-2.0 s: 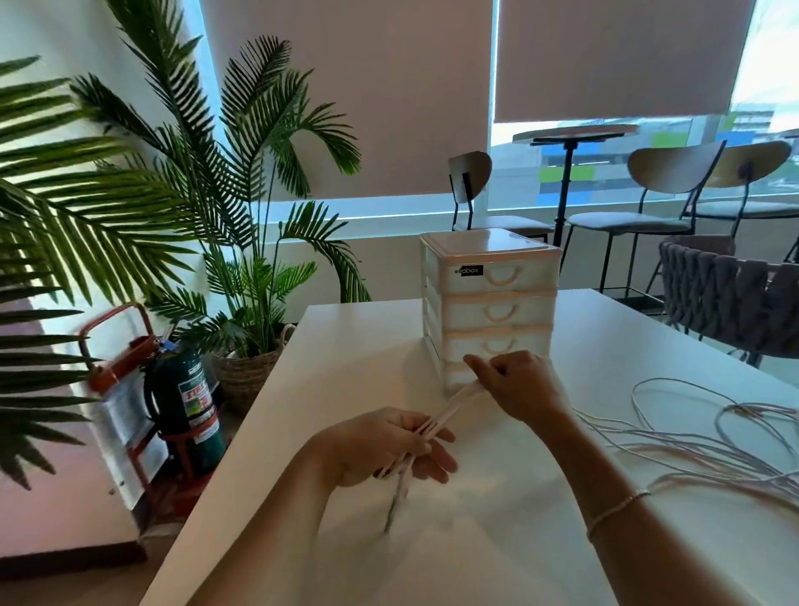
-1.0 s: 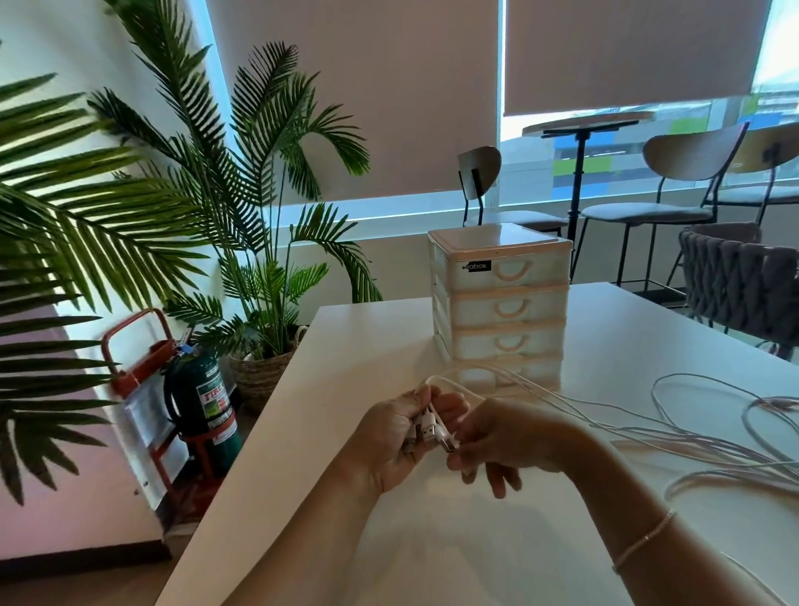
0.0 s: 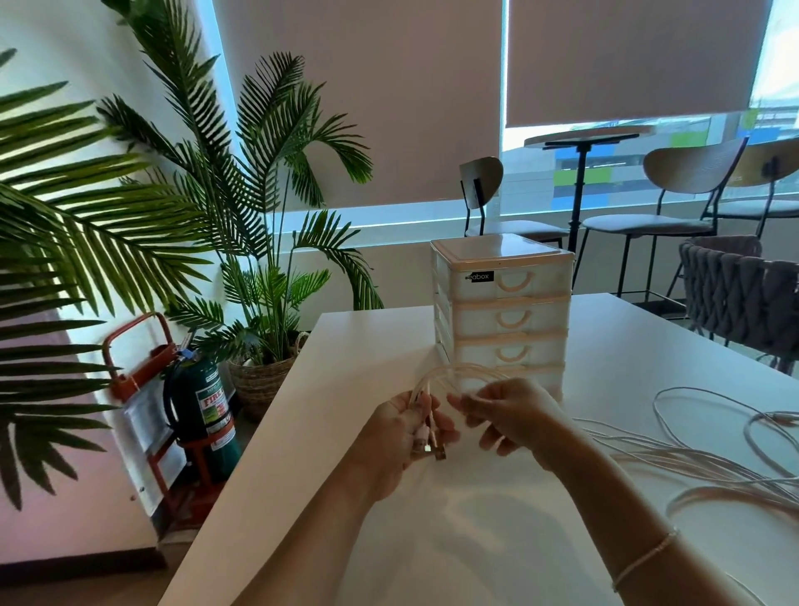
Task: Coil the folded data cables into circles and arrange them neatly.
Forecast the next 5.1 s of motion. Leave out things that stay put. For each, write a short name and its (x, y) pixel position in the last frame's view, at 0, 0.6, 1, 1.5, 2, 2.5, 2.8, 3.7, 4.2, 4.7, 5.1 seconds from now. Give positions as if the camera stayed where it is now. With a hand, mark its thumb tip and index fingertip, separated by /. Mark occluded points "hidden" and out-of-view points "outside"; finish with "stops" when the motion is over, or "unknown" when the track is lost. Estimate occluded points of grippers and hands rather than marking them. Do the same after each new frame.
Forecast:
bundle of white USB data cables: (433, 406) (473, 409) (470, 408) (462, 407) (469, 404) (471, 409) (474, 409) (474, 411) (475, 408) (484, 406) (472, 413)
left hand: (431, 394)/(443, 408) (486, 447)/(497, 444) (486, 417)/(495, 447) (462, 428)/(472, 425) (466, 403)/(478, 416) (469, 436)/(485, 423) (484, 407)/(504, 426) (480, 427)/(502, 431) (493, 452)/(509, 436) (473, 420)/(507, 430) (464, 404)/(500, 420)
right hand: (445, 399)/(461, 420) (477, 358)/(472, 373) (469, 364)/(469, 374) (460, 368)/(467, 387) (463, 368)/(467, 378) (464, 367)/(468, 385) (465, 364)/(465, 389) (465, 367)/(467, 391) (473, 360)/(469, 379) (475, 363)/(473, 379) (457, 375)/(461, 398)

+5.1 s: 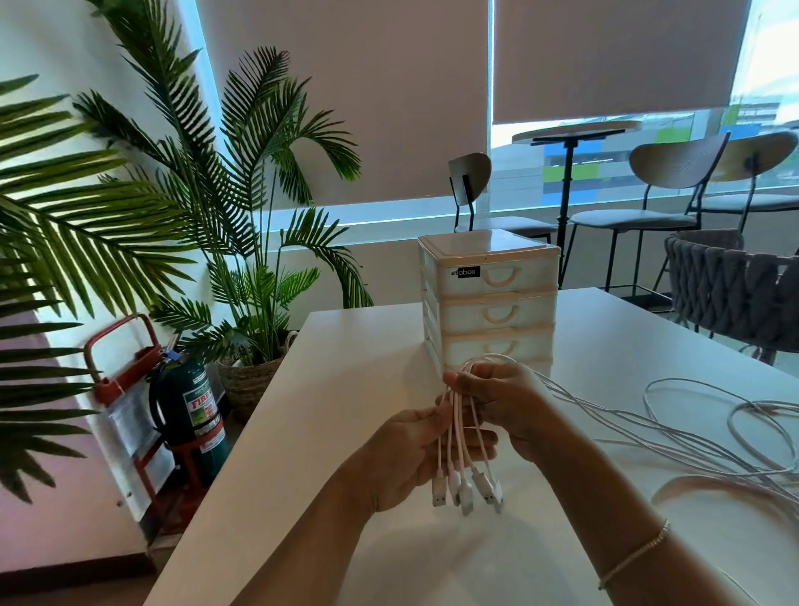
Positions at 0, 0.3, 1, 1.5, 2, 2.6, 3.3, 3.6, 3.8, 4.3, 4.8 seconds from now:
bundle of white USB data cables: (458, 410) (454, 406) (456, 405) (454, 404) (453, 400) (457, 399) (463, 393) (442, 398) (441, 407) (471, 380) (436, 397)
left hand: (450, 401)/(486, 416) (459, 410)/(488, 425) (458, 406)/(484, 417) (453, 406)/(481, 417) (453, 406)/(481, 412) (463, 415)/(484, 429) (462, 405)/(475, 433) (443, 400)/(443, 432) (431, 393)/(424, 433) (380, 368)/(365, 409) (421, 377)/(404, 420)
right hand: (443, 372)/(447, 395) (442, 369)/(445, 390) (449, 373)/(440, 381) (453, 386)/(451, 392) (455, 375)/(452, 387) (452, 367)/(445, 381) (471, 346)/(457, 374) (426, 362)/(438, 376) (441, 395)/(447, 410) (664, 411)/(683, 403) (427, 356)/(454, 418)

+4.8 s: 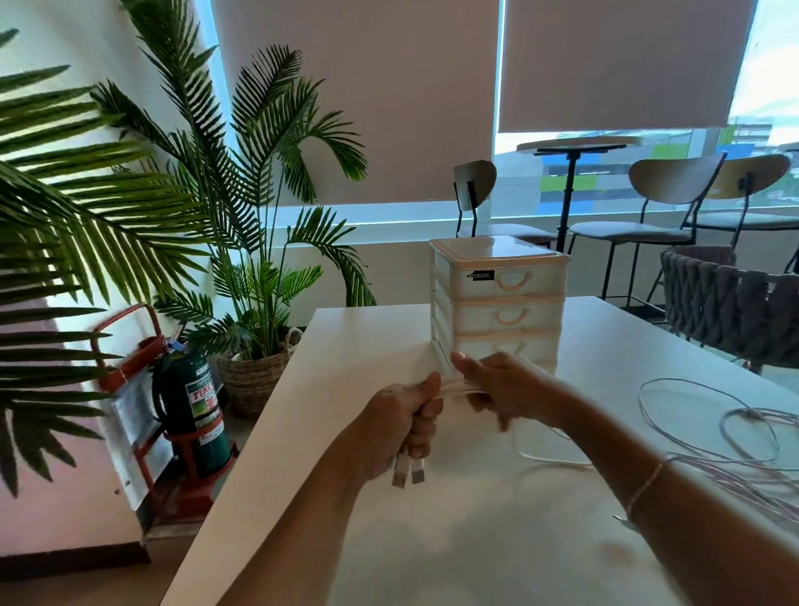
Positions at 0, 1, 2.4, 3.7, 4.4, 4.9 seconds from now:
bundle of white USB data cables: (454, 390) (461, 396) (457, 424) (466, 351) (476, 383) (462, 355)
left hand: (440, 372)/(425, 410) (517, 402)/(550, 409) (407, 334)/(440, 368) (451, 350)/(461, 429) (470, 355)/(447, 405) (447, 339)/(452, 387)
right hand: (446, 352)/(471, 410) (421, 348)/(464, 374) (449, 392)/(436, 453) (493, 342)/(487, 346) (514, 353)/(481, 303) (490, 373)/(483, 382)

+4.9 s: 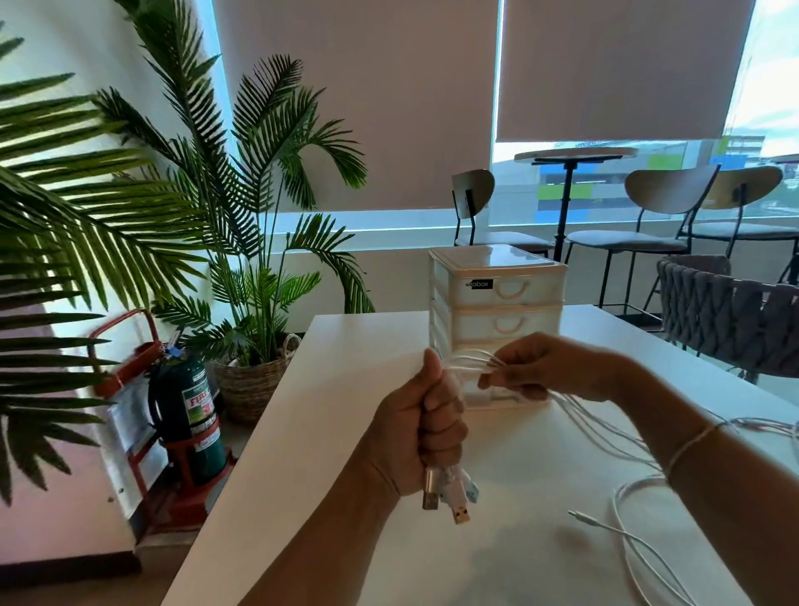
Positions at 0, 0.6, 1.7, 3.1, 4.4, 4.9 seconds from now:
bundle of white USB data cables: (462, 365) (442, 404) (435, 397) (445, 348) (434, 372) (423, 424)
left hand: (447, 349)/(453, 397) (402, 340)/(426, 374) (438, 376)/(464, 396) (416, 338)/(431, 406) (430, 355)/(438, 412) (439, 367)/(435, 323)
right hand: (489, 382)/(482, 392) (483, 375)/(475, 364) (476, 411)/(467, 399) (646, 319)/(648, 323) (420, 378)/(426, 392) (441, 437)/(439, 445)

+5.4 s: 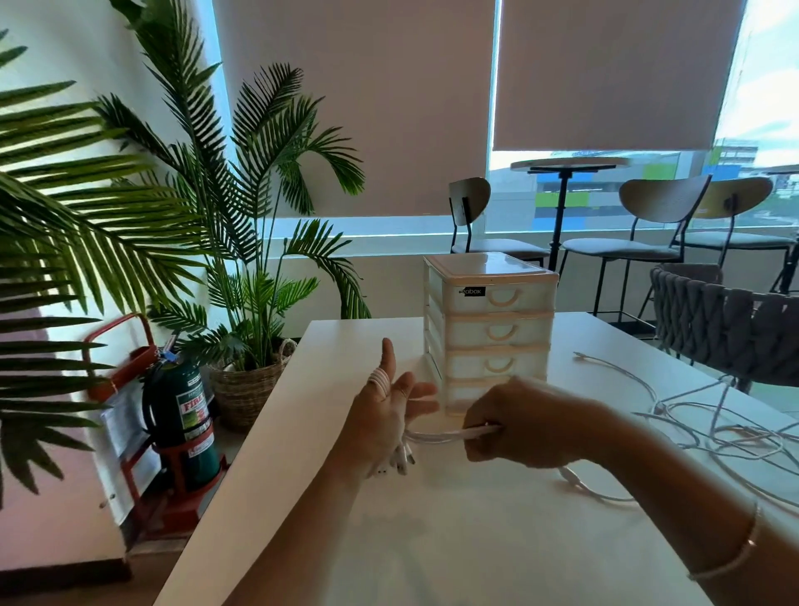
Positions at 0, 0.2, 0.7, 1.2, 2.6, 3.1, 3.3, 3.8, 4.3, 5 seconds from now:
bundle of white USB data cables: (437, 436) (453, 429) (447, 411) (437, 400) (412, 377) (429, 383) (430, 398) (427, 381) (428, 392) (447, 418)
left hand: (412, 375)/(389, 334) (441, 391)/(427, 348) (436, 372)/(512, 456) (452, 380)/(467, 442) (402, 352)/(370, 402) (428, 368)/(393, 416) (436, 371)/(408, 414) (420, 363)/(381, 412) (430, 369)/(399, 411) (444, 374)/(409, 425)
right hand: (458, 447)/(460, 449) (459, 428)/(464, 419) (455, 381)/(458, 380) (459, 369)/(488, 386) (529, 424)/(520, 423) (486, 398)/(470, 356) (409, 376)/(405, 370) (565, 438)/(555, 453) (551, 420)/(533, 404) (409, 339)/(432, 395)

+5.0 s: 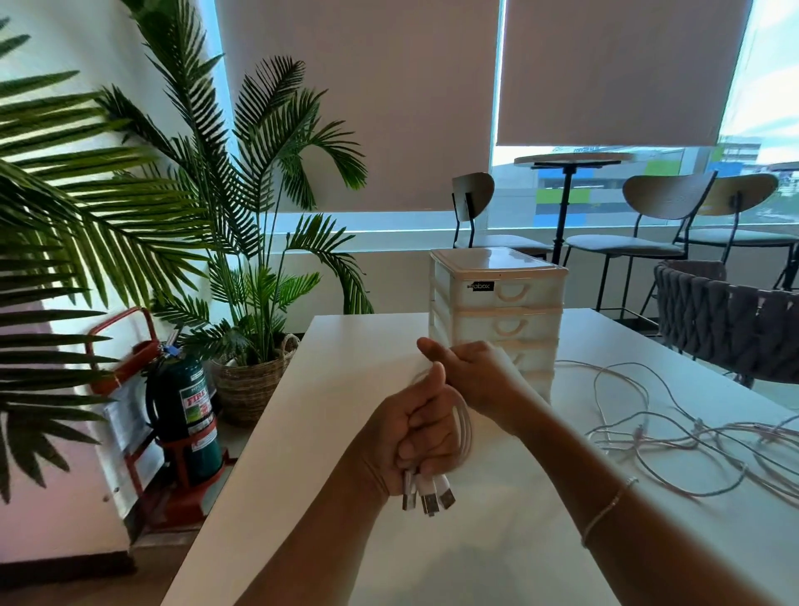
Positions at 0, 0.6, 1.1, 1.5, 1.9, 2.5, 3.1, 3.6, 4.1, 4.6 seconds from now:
bundle of white USB data cables: (458, 412) (439, 441) (421, 398) (428, 399) (419, 427) (432, 454) (481, 412) (462, 406) (449, 396) (452, 408)
left hand: (456, 368)/(421, 418) (446, 371)/(450, 410) (418, 350)/(437, 413) (401, 337)/(384, 391) (366, 333)/(380, 386) (421, 350)/(450, 418) (484, 377)/(472, 450) (452, 363)/(441, 427) (445, 365)/(417, 412) (449, 377)/(426, 425)
right hand: (419, 333)/(442, 389) (443, 344)/(441, 401) (433, 344)/(430, 397) (431, 365)/(419, 395) (431, 441)/(423, 457) (456, 470)/(445, 451) (527, 379)/(530, 378) (551, 363)/(551, 377) (572, 418)/(592, 368) (448, 382)/(442, 386)

